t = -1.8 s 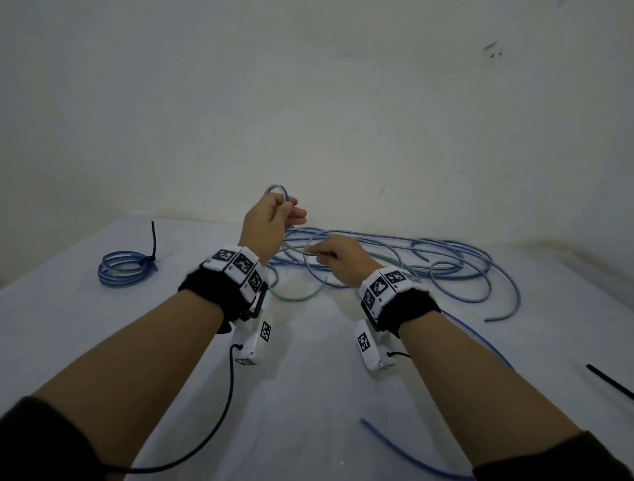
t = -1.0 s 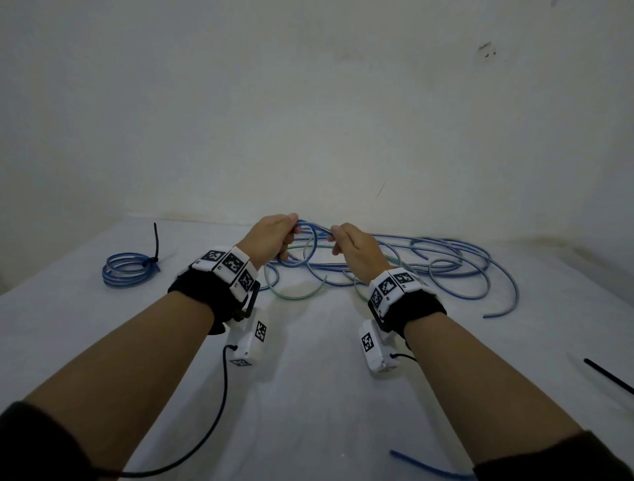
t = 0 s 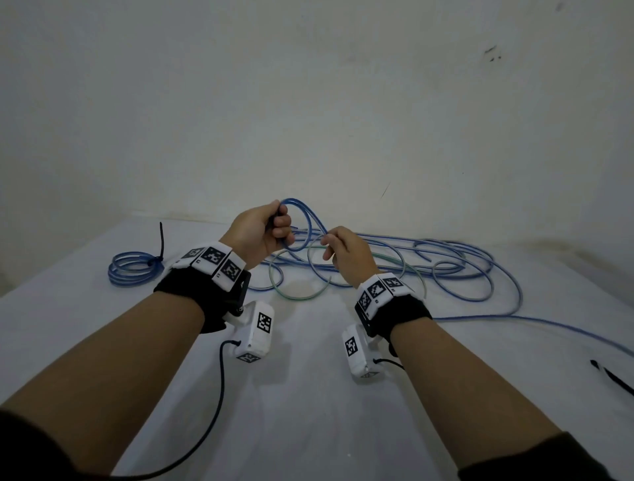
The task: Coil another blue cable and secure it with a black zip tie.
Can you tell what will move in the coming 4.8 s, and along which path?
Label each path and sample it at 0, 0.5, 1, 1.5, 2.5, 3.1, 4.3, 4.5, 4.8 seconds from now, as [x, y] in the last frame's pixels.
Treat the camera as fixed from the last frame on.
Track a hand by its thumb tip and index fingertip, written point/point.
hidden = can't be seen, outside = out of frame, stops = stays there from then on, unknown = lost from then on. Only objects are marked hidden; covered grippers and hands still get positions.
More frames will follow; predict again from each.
blue cable: [306, 216] [282, 204] [316, 229] [326, 242] [303, 205] [300, 196] [264, 230] [256, 228] [242, 235]
left hand: [278, 202]/[284, 210] [249, 185]/[258, 187] [317, 227]/[316, 235] [322, 228]/[320, 248] [273, 181]/[283, 202] [296, 185]/[300, 195] [262, 221]/[258, 237] [246, 215]/[246, 239] [244, 206]/[237, 229]
right hand: [329, 236]/[323, 244] [327, 255]/[321, 255] [322, 253]/[324, 262] [351, 235]/[348, 238] [355, 221]/[346, 220] [356, 225]/[347, 227] [276, 236]/[274, 232] [270, 225]/[276, 224] [260, 208]/[272, 214]

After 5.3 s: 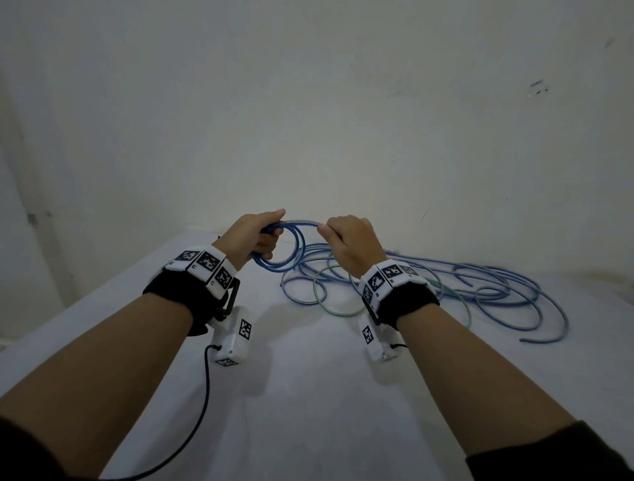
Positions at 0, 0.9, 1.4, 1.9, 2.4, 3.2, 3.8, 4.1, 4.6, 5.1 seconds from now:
blue cable: [282, 246] [271, 226] [290, 234] [291, 241] [274, 234] [269, 246] [270, 243] [277, 239] [284, 256] [288, 246]
left hand: [284, 209]/[276, 233] [251, 202]/[262, 217] [271, 212]/[281, 221] [289, 220]/[297, 237] [273, 215]/[277, 236] [274, 218]/[269, 232] [274, 213]/[269, 222] [274, 207]/[269, 214] [283, 226]/[277, 238] [284, 218]/[279, 230]
right hand: [319, 223]/[336, 245] [320, 250]/[317, 237] [313, 266]/[308, 256] [300, 253]/[299, 261] [293, 235]/[299, 219] [277, 239]/[275, 218] [275, 228]/[281, 233] [281, 223]/[284, 219] [287, 242]/[291, 242] [293, 229]/[296, 234]

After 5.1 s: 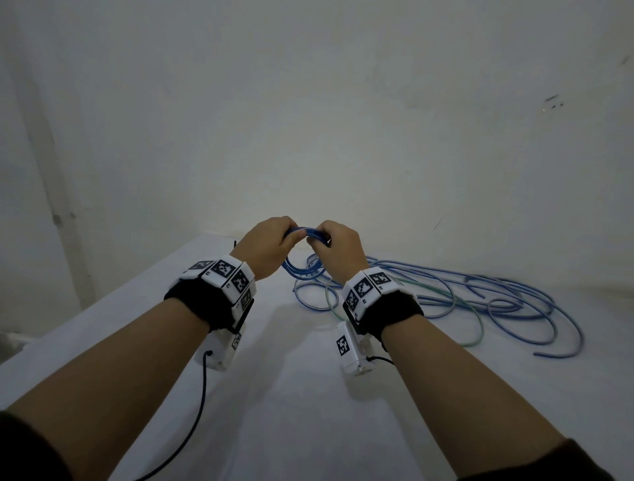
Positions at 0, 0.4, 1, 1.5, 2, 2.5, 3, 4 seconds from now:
blue cable: [305, 253] [324, 246] [309, 259] [340, 261] [350, 255] [334, 252] [500, 292] [627, 356]
left hand: [303, 225]/[297, 237] [321, 218]/[317, 209] [290, 220]/[290, 226] [338, 221]/[337, 243] [342, 216]/[349, 238] [326, 217]/[335, 240] [495, 258]/[502, 279] [630, 320]/[633, 342]
right hand: [311, 237]/[313, 241] [330, 230]/[332, 234] [313, 249]/[317, 247] [345, 243]/[348, 244] [361, 228]/[354, 234] [343, 222]/[338, 235] [524, 257]/[509, 270] outside

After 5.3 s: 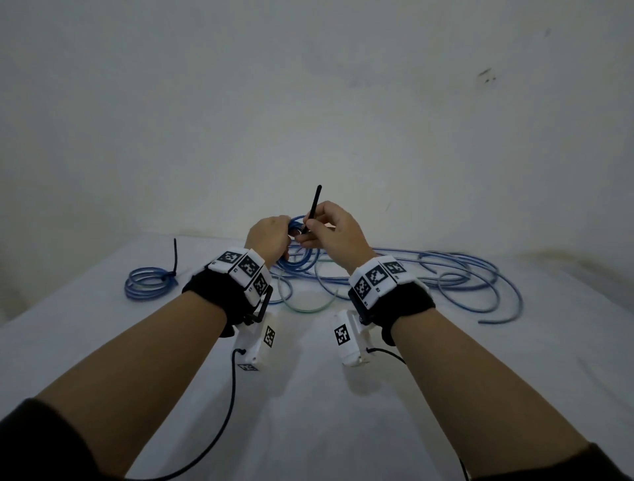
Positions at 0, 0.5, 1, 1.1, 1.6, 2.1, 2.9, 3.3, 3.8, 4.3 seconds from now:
blue cable: [299, 246] [297, 251] [292, 253] [291, 252] [275, 227] [268, 241] [270, 238] [275, 242] stops
black zip tie: [313, 207] [308, 209] [308, 210] [305, 208] [291, 189] [290, 205] [292, 203] [286, 204] [286, 220] [279, 226]
left hand: [280, 221]/[290, 234] [288, 216]/[289, 231] [285, 219]/[286, 229] [283, 218]/[284, 228] [266, 191]/[265, 195] [260, 204]/[259, 206] [261, 202]/[261, 202] [265, 205]/[266, 210] [263, 206]/[266, 205] [267, 207]/[271, 208]
right hand: [309, 219]/[306, 223] [315, 199]/[304, 217] [301, 201]/[298, 214] [298, 199]/[295, 212] [284, 180]/[282, 191] [279, 194]/[281, 203] [290, 189]/[283, 205] [293, 189]/[283, 204] [284, 200]/[276, 203] [280, 205]/[276, 211]

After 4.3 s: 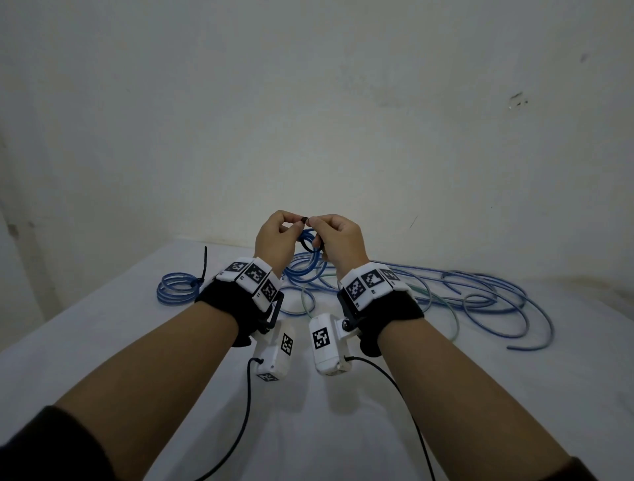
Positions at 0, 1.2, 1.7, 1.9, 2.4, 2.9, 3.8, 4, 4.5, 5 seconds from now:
blue cable: [306, 257] [302, 263] [297, 263] [297, 268] [297, 272] [296, 271] [292, 270] [291, 273] [296, 281] [303, 281]
left hand: [299, 221]/[303, 222] [302, 227]/[306, 229] [301, 228]/[305, 230] [304, 234]/[306, 236] [306, 237]/[306, 246] [305, 237]/[305, 241] [304, 240]/[306, 239] [302, 243]/[305, 242] [300, 243]/[302, 245] [310, 246]/[308, 251]
right hand: [312, 219]/[308, 225] [314, 226]/[312, 237] [312, 223]/[307, 227] [314, 225]/[308, 230] [307, 227]/[306, 237] [309, 225]/[308, 231] [311, 234]/[308, 244] [310, 235]/[312, 245] [311, 235]/[308, 250] [310, 245]/[313, 254]

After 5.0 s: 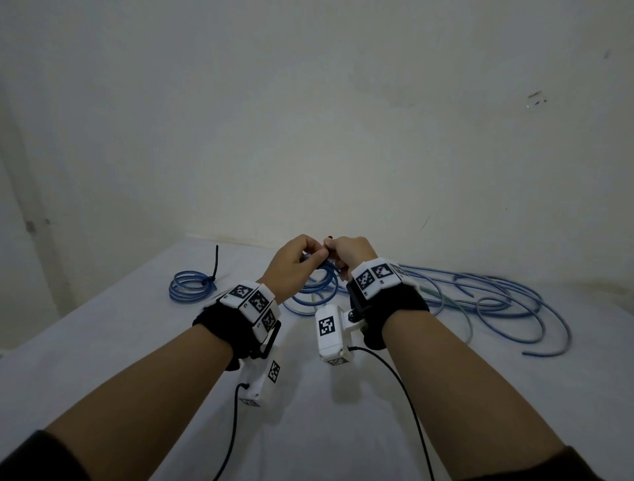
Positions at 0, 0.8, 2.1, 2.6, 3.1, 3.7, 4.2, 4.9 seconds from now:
blue cable: [316, 282] [305, 279] [294, 278] [299, 273] [296, 275] [289, 274] [278, 270] [259, 264]
black zip tie: [328, 247] [311, 234] [305, 236] [309, 225] [305, 228] [288, 235] [278, 236] [261, 211]
left hand: [323, 247]/[322, 252] [312, 239]/[308, 241] [298, 244]/[296, 241] [299, 236]/[300, 241] [298, 245]/[300, 246] [287, 238]/[284, 239] [275, 235]/[272, 235] [262, 242]/[262, 242]
right hand: [323, 245]/[326, 255] [307, 234]/[309, 245] [295, 242]/[297, 249] [299, 233]/[297, 244] [306, 234]/[297, 239] [295, 227]/[289, 245] [282, 233]/[280, 243] [261, 229]/[268, 236]

